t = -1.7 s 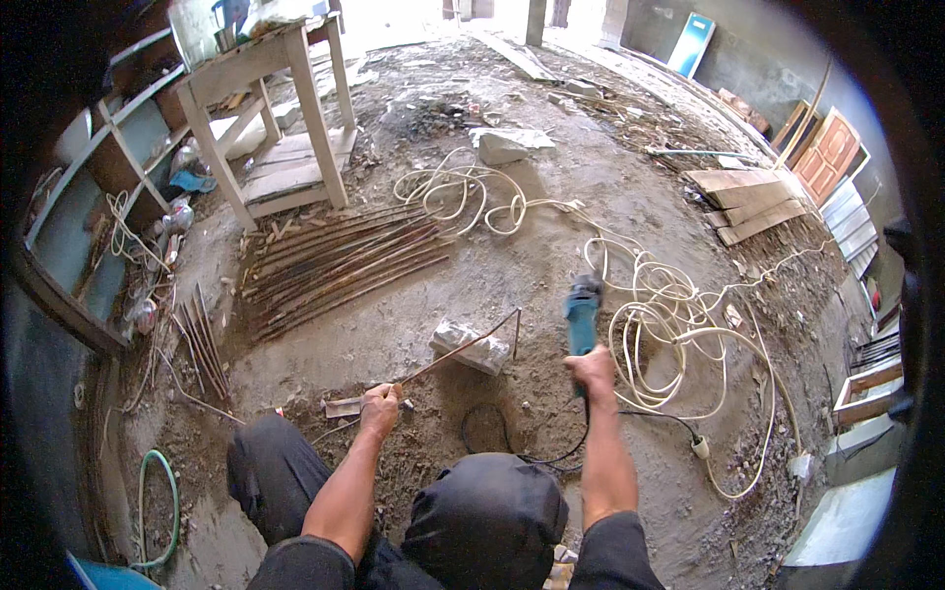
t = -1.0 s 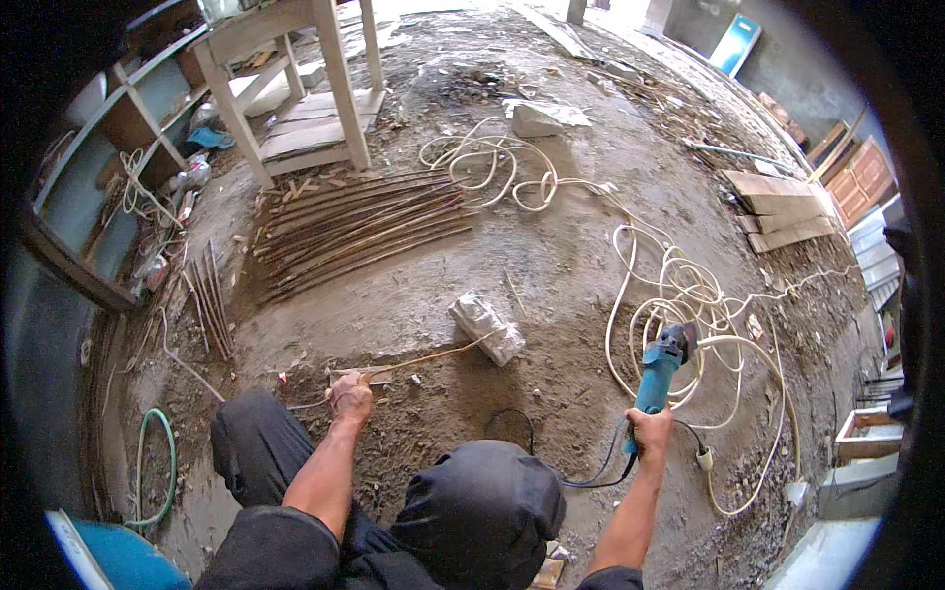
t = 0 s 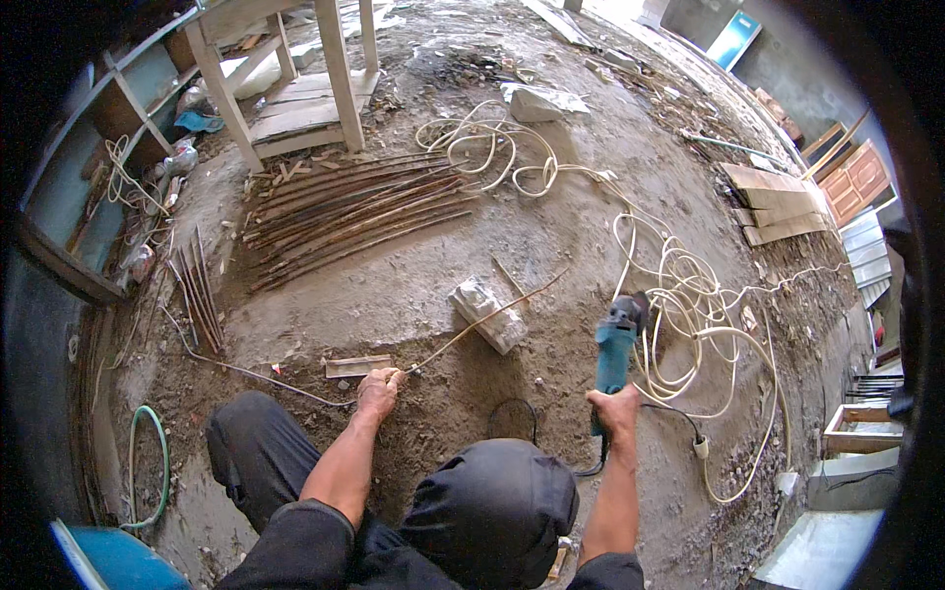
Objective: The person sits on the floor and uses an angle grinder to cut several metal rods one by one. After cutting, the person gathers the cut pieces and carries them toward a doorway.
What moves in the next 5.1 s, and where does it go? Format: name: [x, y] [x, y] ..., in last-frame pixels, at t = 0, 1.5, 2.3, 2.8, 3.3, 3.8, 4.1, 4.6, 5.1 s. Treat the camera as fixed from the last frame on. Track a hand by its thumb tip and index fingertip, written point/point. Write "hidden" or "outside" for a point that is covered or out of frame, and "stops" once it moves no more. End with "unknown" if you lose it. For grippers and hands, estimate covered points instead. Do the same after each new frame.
teal angle grinder: [614, 351] [498, 328] [507, 327] stops
right hand: [592, 393]/[607, 394] [510, 376]/[526, 356] [510, 376]/[529, 352] [515, 378]/[532, 351] stops

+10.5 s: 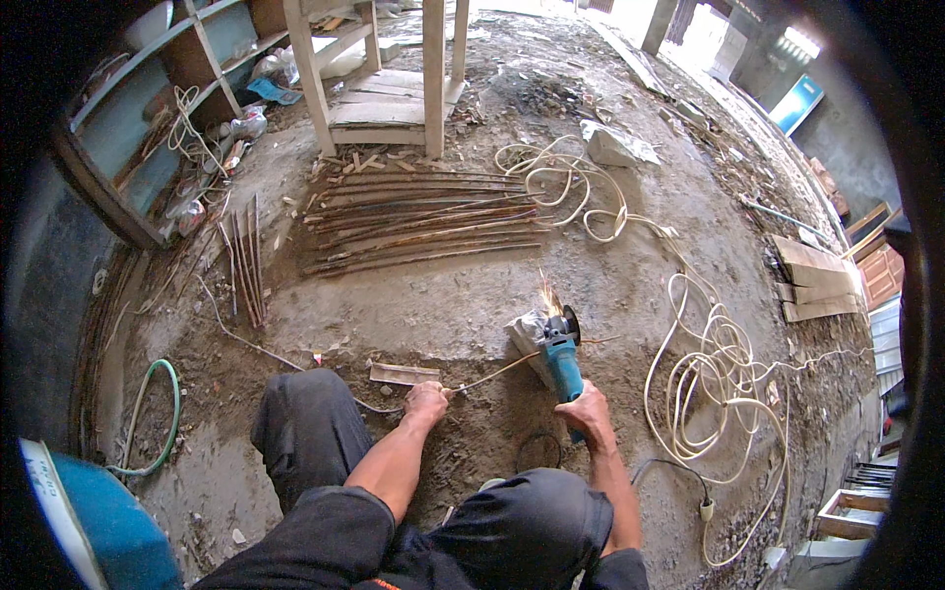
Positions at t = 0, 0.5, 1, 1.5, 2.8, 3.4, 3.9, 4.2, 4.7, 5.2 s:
teal angle grinder: [563, 363] [639, 359] [692, 392] [616, 378] [541, 365] [540, 366] [546, 368] stops
long bent metal rod: [422, 401] [423, 396] [431, 373] [440, 390] [423, 389] stops
left hand: [449, 392]/[440, 395] [449, 387]/[441, 391] [472, 360]/[466, 363] [480, 381]/[469, 382] [455, 387]/[441, 390] [456, 387]/[434, 383] stops
right hand: [556, 408]/[576, 388] [617, 402]/[631, 396] [658, 432]/[672, 424] [600, 427]/[618, 411] [546, 415]/[564, 397] [544, 418]/[564, 397] [545, 417]/[566, 393] stops

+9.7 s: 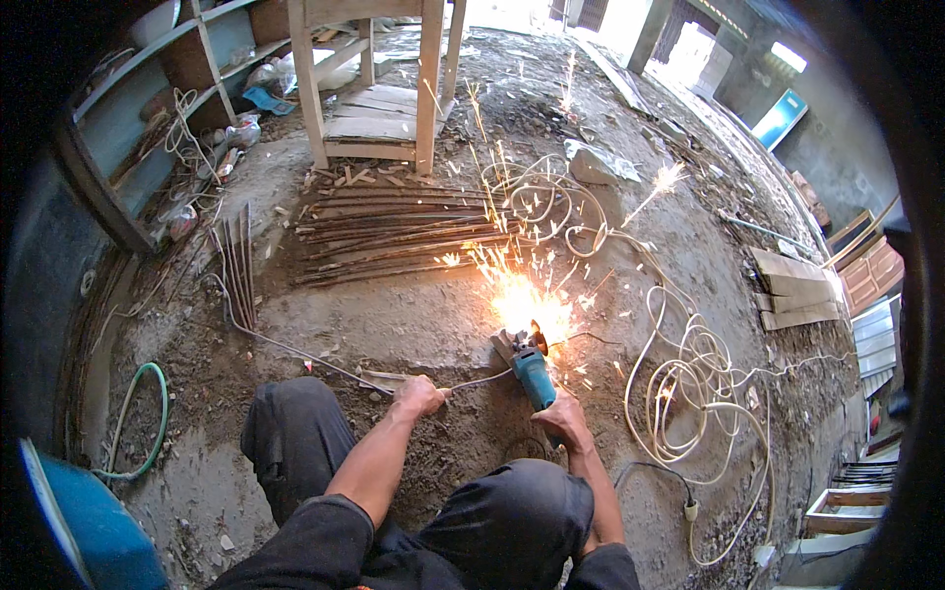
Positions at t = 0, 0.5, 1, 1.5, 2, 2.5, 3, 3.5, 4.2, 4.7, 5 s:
teal angle grinder: [532, 372] [547, 360] [612, 371] [547, 370] [534, 374] [523, 380] stops
long bent metal rod: [415, 394] [414, 395] [459, 380] [436, 378] stops
left hand: [452, 392]/[427, 394] [448, 394]/[430, 397] [506, 380]/[497, 383] [460, 390]/[456, 385] stops
right hand: [530, 418]/[547, 404] [544, 409]/[560, 389] [600, 419]/[617, 403] [545, 419]/[562, 393] [538, 421]/[554, 402] [528, 427]/[543, 408] stops

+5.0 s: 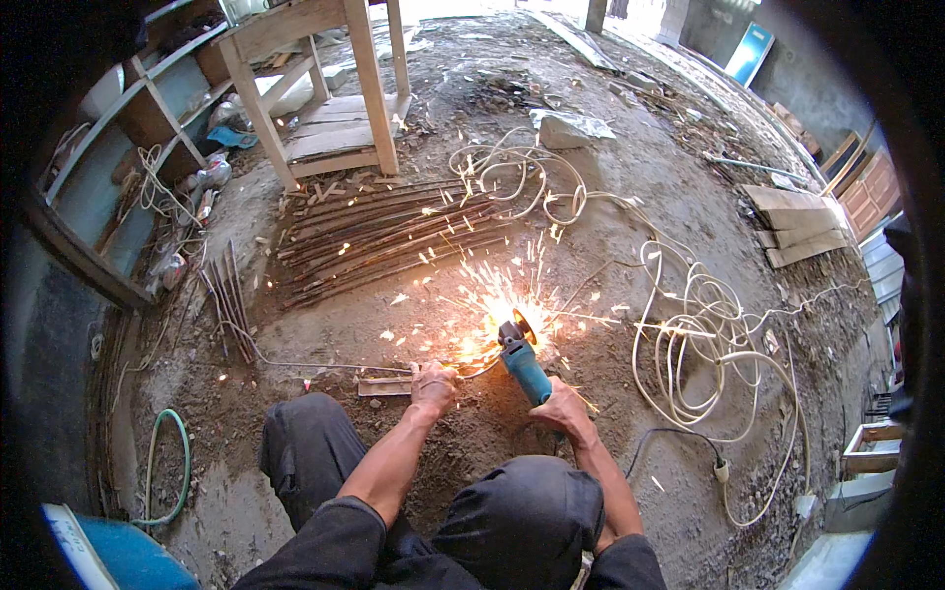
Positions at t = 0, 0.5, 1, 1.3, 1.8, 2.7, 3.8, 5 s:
teal angle grinder: [524, 366] [521, 362] [523, 364] [523, 363] [521, 362] [522, 361] [546, 359] [593, 380]
long bent metal rod: [434, 373] [434, 375] [435, 375] [435, 374] [434, 375] [436, 375] [436, 374] [449, 360]
left hand: [452, 384]/[454, 381] [456, 382]/[454, 383] [457, 382]/[456, 382] [456, 383]/[456, 382] [453, 381]/[457, 380] [456, 379]/[456, 381] [458, 380]/[457, 378] [478, 362]/[470, 366]
right hand: [531, 413]/[546, 387] [528, 411]/[544, 383] [531, 413]/[546, 385] [529, 413]/[546, 385] [528, 411]/[544, 385] [528, 410]/[544, 385] [553, 410]/[565, 385] [582, 431]/[601, 413]

